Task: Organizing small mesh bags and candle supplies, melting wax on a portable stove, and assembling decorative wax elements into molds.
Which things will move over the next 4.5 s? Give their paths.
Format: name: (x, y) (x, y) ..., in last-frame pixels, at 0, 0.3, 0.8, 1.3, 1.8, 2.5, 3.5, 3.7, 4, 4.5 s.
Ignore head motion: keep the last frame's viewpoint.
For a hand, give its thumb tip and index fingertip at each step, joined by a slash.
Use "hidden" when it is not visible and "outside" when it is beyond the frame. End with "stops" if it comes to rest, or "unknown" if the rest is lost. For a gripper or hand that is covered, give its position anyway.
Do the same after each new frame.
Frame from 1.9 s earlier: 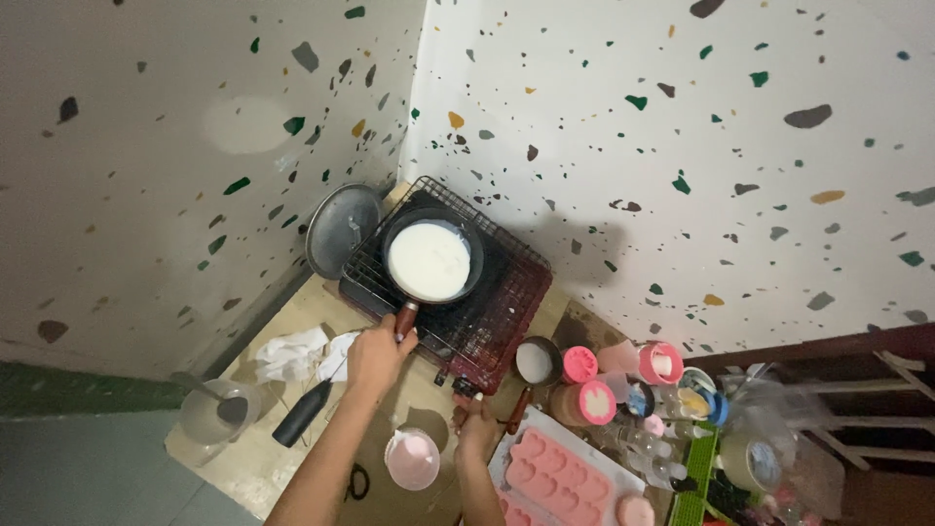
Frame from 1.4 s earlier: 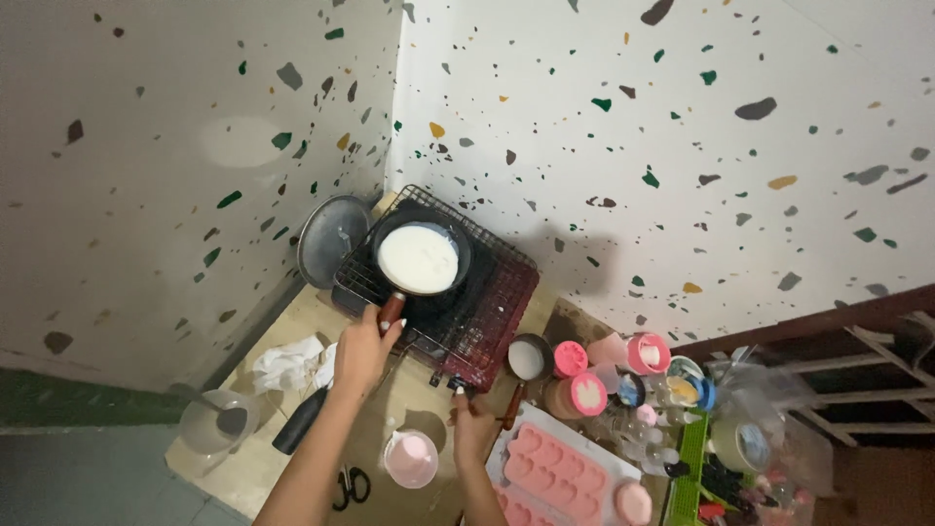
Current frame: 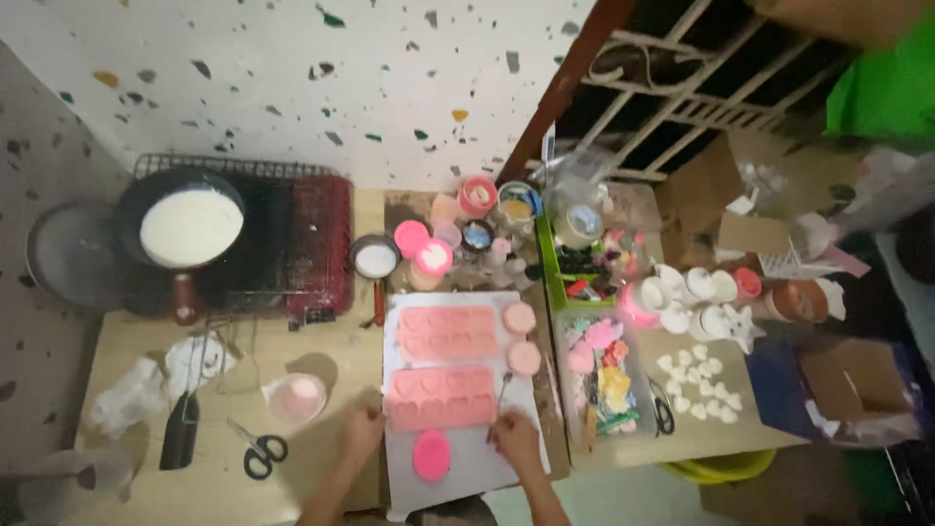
round pink starfish mold: hidden hidden (504, 432) (504, 432) (504, 432) (533, 399) (622, 411) (629, 413) (623, 399) (632, 410)
blue wax starfish: hidden hidden hidden (508, 431) (508, 431) (539, 402) (644, 408) (654, 412) (647, 399) (664, 415)
left hand: (379, 400)/(375, 408) (387, 411)/(375, 409) (393, 404)/(387, 402) (387, 401)/(381, 398) (378, 417)/(372, 405) (522, 409)/(516, 399) (671, 427)/(660, 410) (677, 430)/(669, 409) (676, 418)/(667, 397) (687, 426)/(676, 404)
right hand: (494, 417)/(492, 420) (497, 408)/(501, 406) (487, 385)/(491, 378) (501, 382)/(504, 372) (527, 385)/(526, 379) (530, 418)/(558, 390) (666, 417)/(657, 406) (679, 419)/(666, 414) (674, 415)/(657, 402) (673, 397)/(657, 391)

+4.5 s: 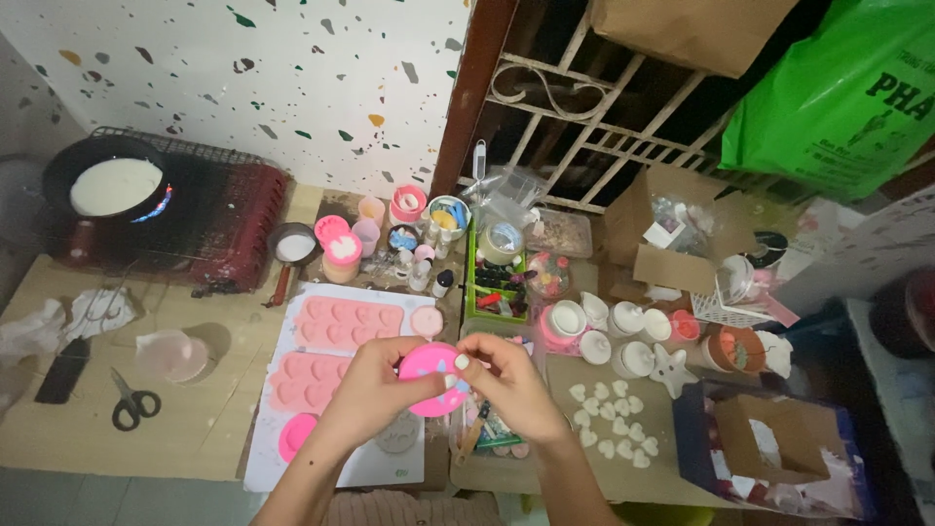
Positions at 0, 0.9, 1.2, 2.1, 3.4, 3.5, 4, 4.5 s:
round pink starfish mold: (434, 378) (427, 358) (435, 373) (434, 362) (450, 342) (451, 343) (459, 320) (454, 349)
blue wax starfish: (446, 378) (433, 358) (441, 379) (440, 358) (448, 336) (450, 337) (459, 319) (463, 340)
left hand: (446, 381)/(452, 365) (435, 366)/(441, 349) (444, 376)/(447, 363) (443, 363)/(444, 350) (458, 343)/(460, 328) (460, 345)/(462, 330) (456, 339)/(455, 317) (461, 353)/(464, 341)
right hand: (459, 362)/(453, 358) (464, 359)/(453, 357) (460, 361)/(460, 350) (461, 355)/(459, 345) (479, 323)/(467, 325) (483, 319)/(468, 328) (494, 324)/(480, 326) (479, 337)/(472, 332)

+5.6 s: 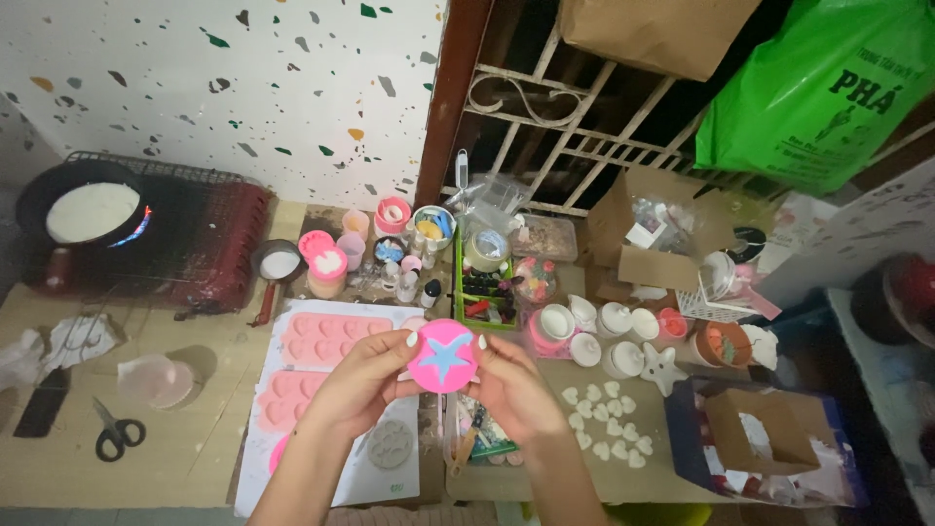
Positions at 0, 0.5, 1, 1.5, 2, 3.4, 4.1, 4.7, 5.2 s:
round pink starfish mold: (443, 357) (443, 360) (434, 374) (422, 386) (413, 440) (397, 434) hidden hidden hidden
blue wax starfish: (444, 357) (446, 361) (434, 374) (453, 357) (453, 384) (408, 376) (277, 255) (298, 236) (306, 223)
left hand: (413, 338)/(435, 343) (411, 339)/(435, 347) (411, 342)/(427, 343) (409, 363)/(412, 369) (407, 429)/(402, 427) (404, 385)/(407, 376) (267, 262)/(270, 254) (286, 241)/(293, 238) (295, 228)/(298, 223)
right hand: (482, 343)/(459, 337) (477, 348)/(452, 342) (443, 402)/(438, 353) (446, 374)/(448, 356) (459, 397)/(461, 377) (421, 387)/(414, 389) (362, 240)/(362, 235) (301, 229)/(298, 226) (320, 209)/(311, 213)

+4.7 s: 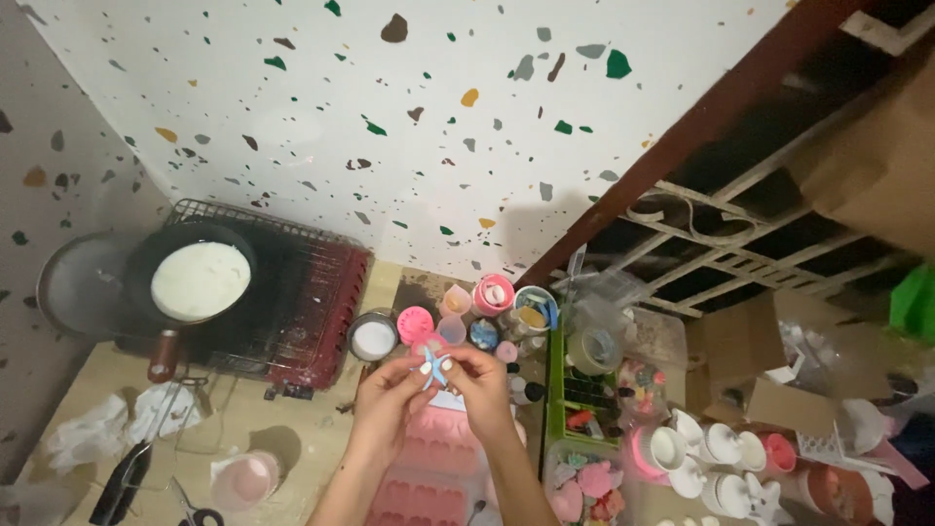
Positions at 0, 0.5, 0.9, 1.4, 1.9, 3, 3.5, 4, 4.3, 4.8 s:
blue wax starfish: (434, 365) (443, 348) (449, 346) (447, 342) (452, 348) (475, 465) (567, 486) (641, 503) (685, 514) (685, 514)
left hand: (421, 371)/(425, 362) (431, 355)/(432, 345) (441, 353)/(440, 340) (432, 346)/(434, 339) (436, 351)/(443, 338) (470, 481)/(462, 456) outside (682, 521)/(676, 497) outside outside
right hand: (444, 364)/(438, 358) (465, 340)/(452, 340) (462, 354)/(455, 356) (474, 342)/(473, 343) (467, 346)/(459, 336) outside unknown

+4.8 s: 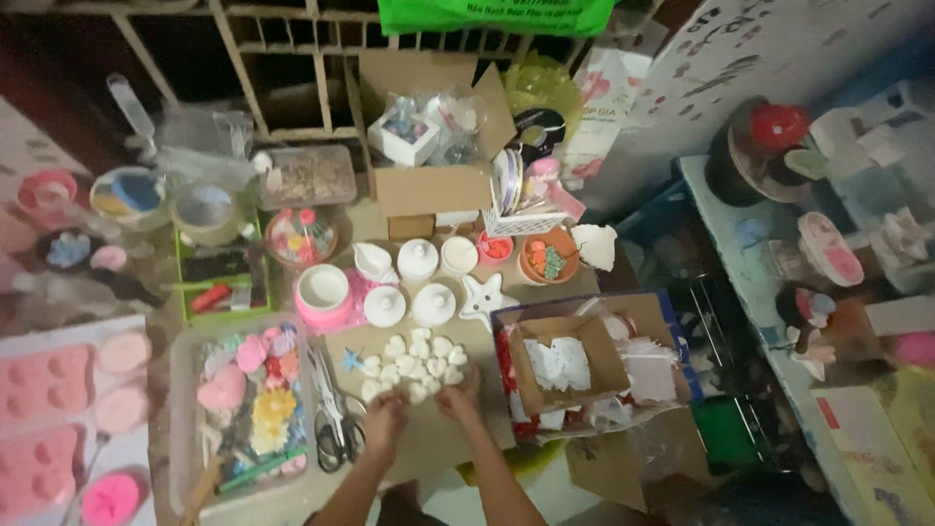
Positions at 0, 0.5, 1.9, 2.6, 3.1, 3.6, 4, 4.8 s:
roll of plastic cling wrap: hidden hidden hidden hidden hidden (368, 508) (407, 511) (407, 467)
right hand: (442, 388)/(472, 367) (424, 399)/(420, 395) unknown

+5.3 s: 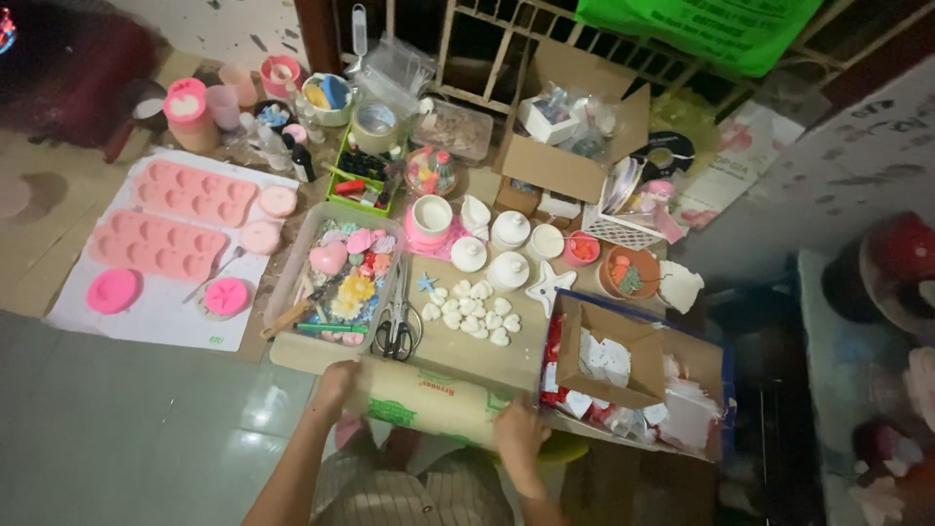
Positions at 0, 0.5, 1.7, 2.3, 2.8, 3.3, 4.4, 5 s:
roll of plastic cling wrap: (431, 403) (444, 402) (427, 390) (423, 391) (424, 387) (425, 382) (424, 369) (415, 369)
black-handled scissors: (394, 320) (394, 320) (394, 320) (384, 300) (314, 294) (300, 283) stops
silver metal scissors: (408, 313) (408, 313) (408, 313) (408, 313) (408, 313) (389, 297) (353, 231) (351, 242)
left hand: (356, 363)/(364, 372) (370, 352)/(370, 359) (350, 395)/(357, 390) (341, 417)/(345, 413) (348, 418)/(352, 412) (350, 415)/(348, 412) (364, 388)/(371, 382) (350, 358)/(362, 354)
right hand: (505, 407)/(515, 407) (403, 370)/(402, 363) (392, 340)/(397, 337) (383, 324)/(410, 305) (344, 324)/(351, 299) (382, 311)/(395, 307) (362, 272)/(370, 247) (467, 361)/(478, 346)

